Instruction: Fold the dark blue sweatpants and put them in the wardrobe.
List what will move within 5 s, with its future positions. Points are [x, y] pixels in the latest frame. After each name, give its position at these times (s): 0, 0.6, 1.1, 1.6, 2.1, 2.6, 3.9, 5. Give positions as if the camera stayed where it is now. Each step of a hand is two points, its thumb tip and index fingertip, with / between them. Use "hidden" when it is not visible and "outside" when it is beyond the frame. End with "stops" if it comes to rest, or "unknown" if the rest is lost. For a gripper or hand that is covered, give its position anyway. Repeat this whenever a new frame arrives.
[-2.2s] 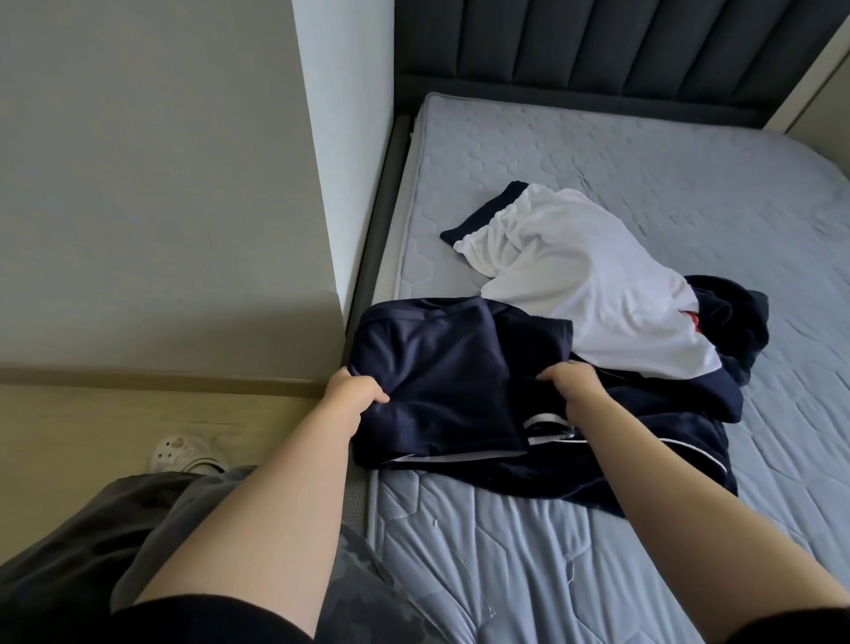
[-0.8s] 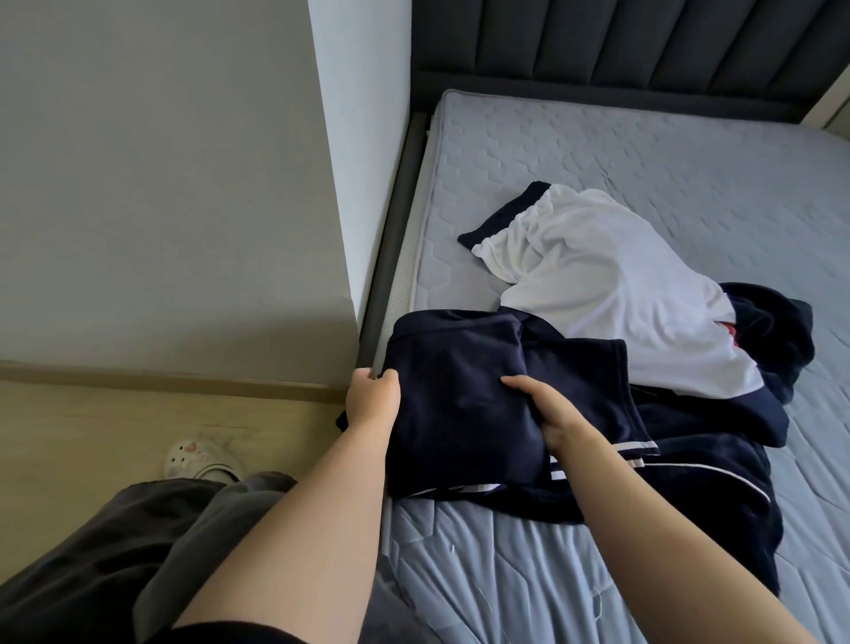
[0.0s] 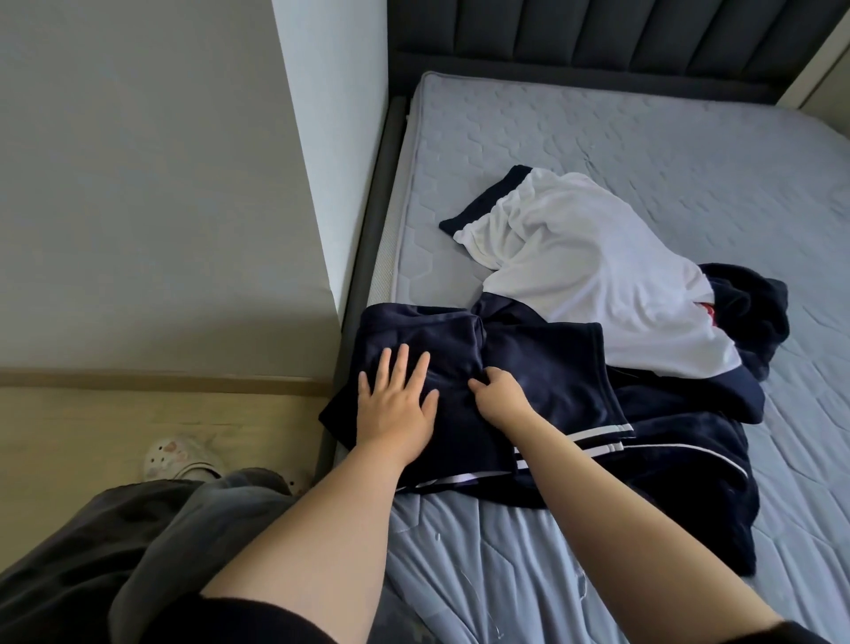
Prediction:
dark blue sweatpants with white stripes: [471, 392] [471, 395] [469, 396] [469, 394] [469, 397] [477, 399] [441, 399] [413, 402]
left hand: [433, 385]/[423, 347] [439, 400]/[425, 356] [439, 404]/[428, 361] [426, 387]/[409, 353] [440, 398]/[432, 358] [494, 425]/[487, 379] [428, 387]/[442, 358] [398, 387]/[390, 351]
right hand: [470, 380]/[470, 383] [494, 338]/[495, 328] [490, 312]/[489, 313] [492, 321]/[496, 345] [443, 363]/[463, 367] [564, 373]/[581, 381] [470, 391]/[495, 376] [419, 427]/[430, 420]

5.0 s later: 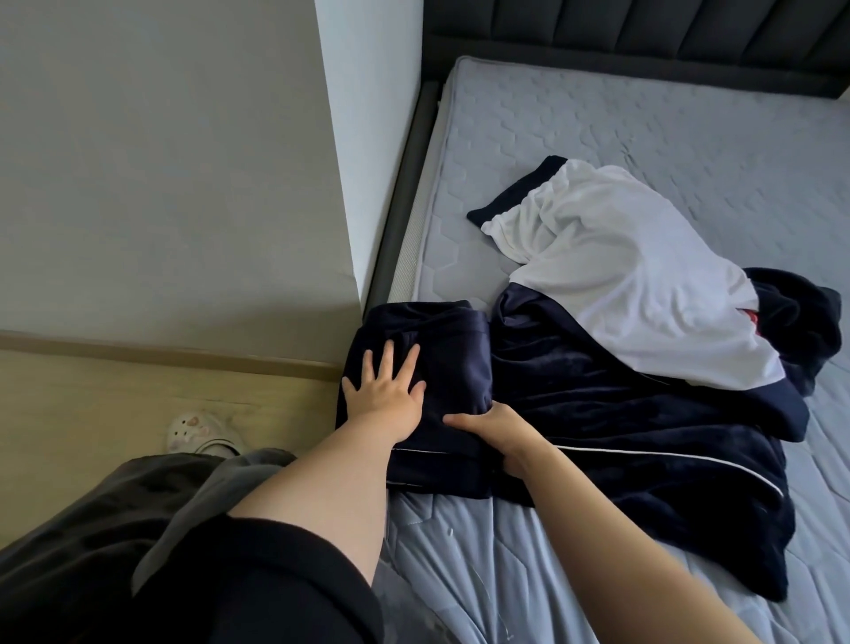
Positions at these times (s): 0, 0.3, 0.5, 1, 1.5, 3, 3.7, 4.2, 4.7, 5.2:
dark blue sweatpants with white stripes: [432, 394] [428, 395] [426, 368] [281, 374] hidden hidden hidden hidden hidden hidden
left hand: [417, 378]/[411, 342] [416, 378]/[405, 342] [417, 352]/[404, 290] [245, 343]/[283, 221] unknown
right hand: [437, 421]/[449, 414] [441, 433]/[450, 419] [449, 407]/[454, 387] [326, 325]/[297, 301] outside unknown

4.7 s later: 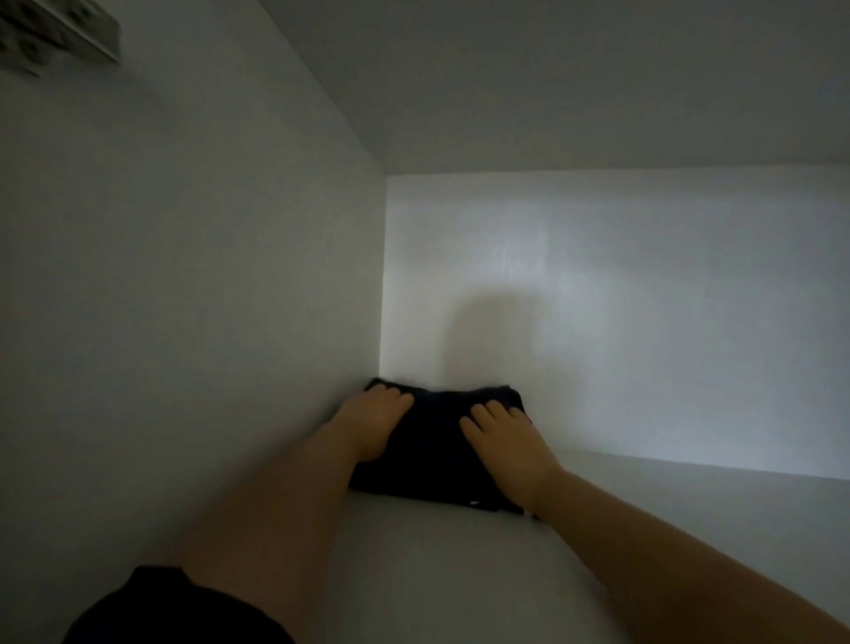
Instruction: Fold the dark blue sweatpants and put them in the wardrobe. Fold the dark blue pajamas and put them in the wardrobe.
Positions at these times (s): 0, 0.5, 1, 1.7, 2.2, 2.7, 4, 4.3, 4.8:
dark blue sweatpants with white stripes: [436, 449] [443, 453] [464, 443] outside outside hidden hidden hidden hidden
left hand: [390, 433]/[405, 408] [427, 412]/[417, 406] [431, 422]/[413, 375] unknown
right hand: [478, 453]/[459, 416] [471, 415]/[476, 415] [524, 419]/[537, 396] unknown

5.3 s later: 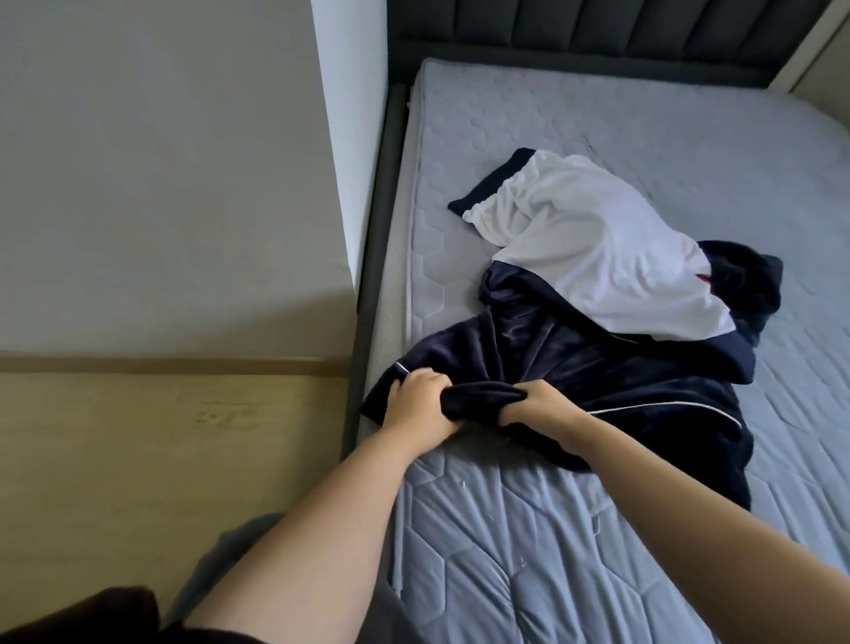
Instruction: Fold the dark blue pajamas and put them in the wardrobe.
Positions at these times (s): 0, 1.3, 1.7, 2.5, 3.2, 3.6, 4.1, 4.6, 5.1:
dark blue velvet pajama top: [598, 392] [429, 402] [475, 406] [463, 383] [479, 390] [499, 366] [476, 349] hidden hidden
white and navy jacket: [604, 246] [604, 246] [528, 249] hidden hidden hidden hidden hidden hidden
red garment with gray stripes: [704, 277] [704, 277] [704, 277] [704, 277] [534, 249] hidden hidden hidden hidden
left hand: [461, 416]/[452, 395] [319, 368]/[330, 382] [459, 399]/[425, 342] [442, 365]/[417, 325] [433, 368]/[430, 366] [430, 260]/[444, 227] [351, 51]/outside unknown
right hand: [497, 421]/[492, 415] [443, 349]/[475, 300] [510, 350]/[519, 339] [477, 331]/[475, 268] [551, 308]/[548, 265] [474, 290]/[475, 247] [467, 72]/[474, 55] outside unknown

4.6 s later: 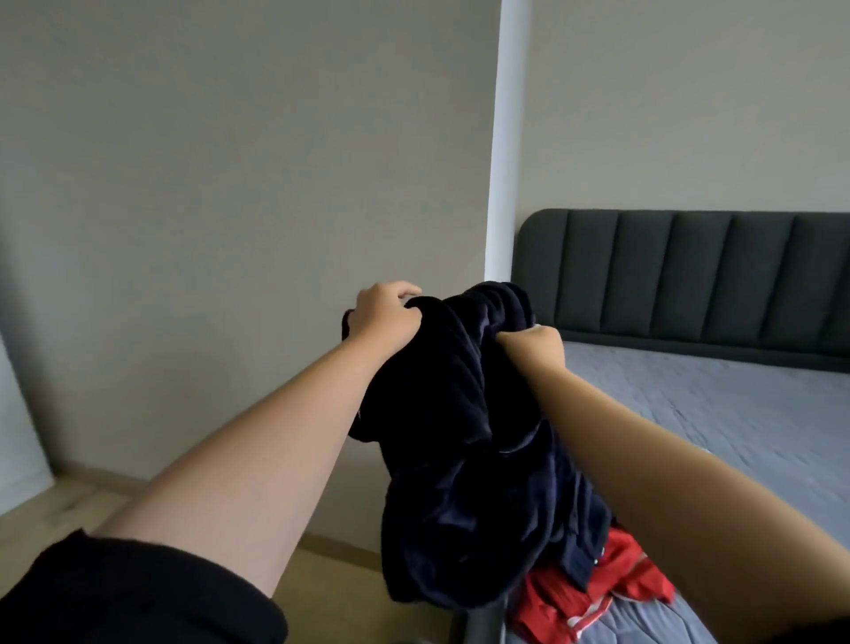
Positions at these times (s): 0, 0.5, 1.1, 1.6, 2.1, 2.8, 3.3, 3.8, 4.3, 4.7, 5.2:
dark blue velvet pajama top: [458, 438] [407, 410] [300, 393] [305, 432] [340, 404] [313, 455] [319, 455] [309, 465] [274, 490] [339, 482] [359, 424]
left hand: [408, 307]/[424, 292] [405, 376]/[419, 292] [282, 233]/[289, 240] [185, 232]/[207, 217] [287, 308]/[298, 303] [285, 252]/[288, 248] [202, 295]/[221, 295] [224, 269]/[239, 272] [305, 268]/[324, 247] [303, 390]/[305, 386] [253, 266]/[263, 267]
right hand: [497, 343]/[506, 351] [451, 285]/[461, 306] [324, 272]/[329, 287] [353, 278]/[353, 294] [371, 249]/[371, 257] [302, 291]/[322, 304] [390, 276]/[379, 269] [393, 332]/[381, 312] [318, 336]/[309, 333] [348, 303]/[346, 304] [420, 254]/[414, 250]

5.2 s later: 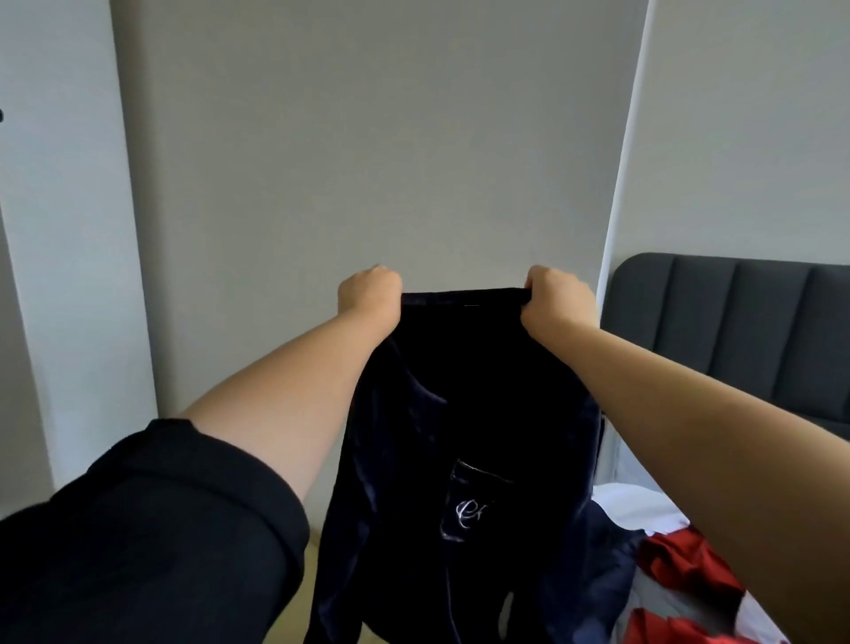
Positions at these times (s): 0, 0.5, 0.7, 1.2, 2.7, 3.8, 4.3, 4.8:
dark blue velvet pajama top: [465, 471] [420, 472] [431, 470] [561, 357] outside outside outside outside
left hand: [380, 303]/[387, 304] [319, 317]/[322, 322] [344, 318]/[362, 338] [451, 136]/[466, 131] [645, 547]/[621, 512] outside outside outside
right hand: [543, 305]/[537, 300] [563, 324]/[559, 326] [571, 339]/[567, 343] [804, 162]/[831, 156] [736, 562]/[777, 540] outside outside outside

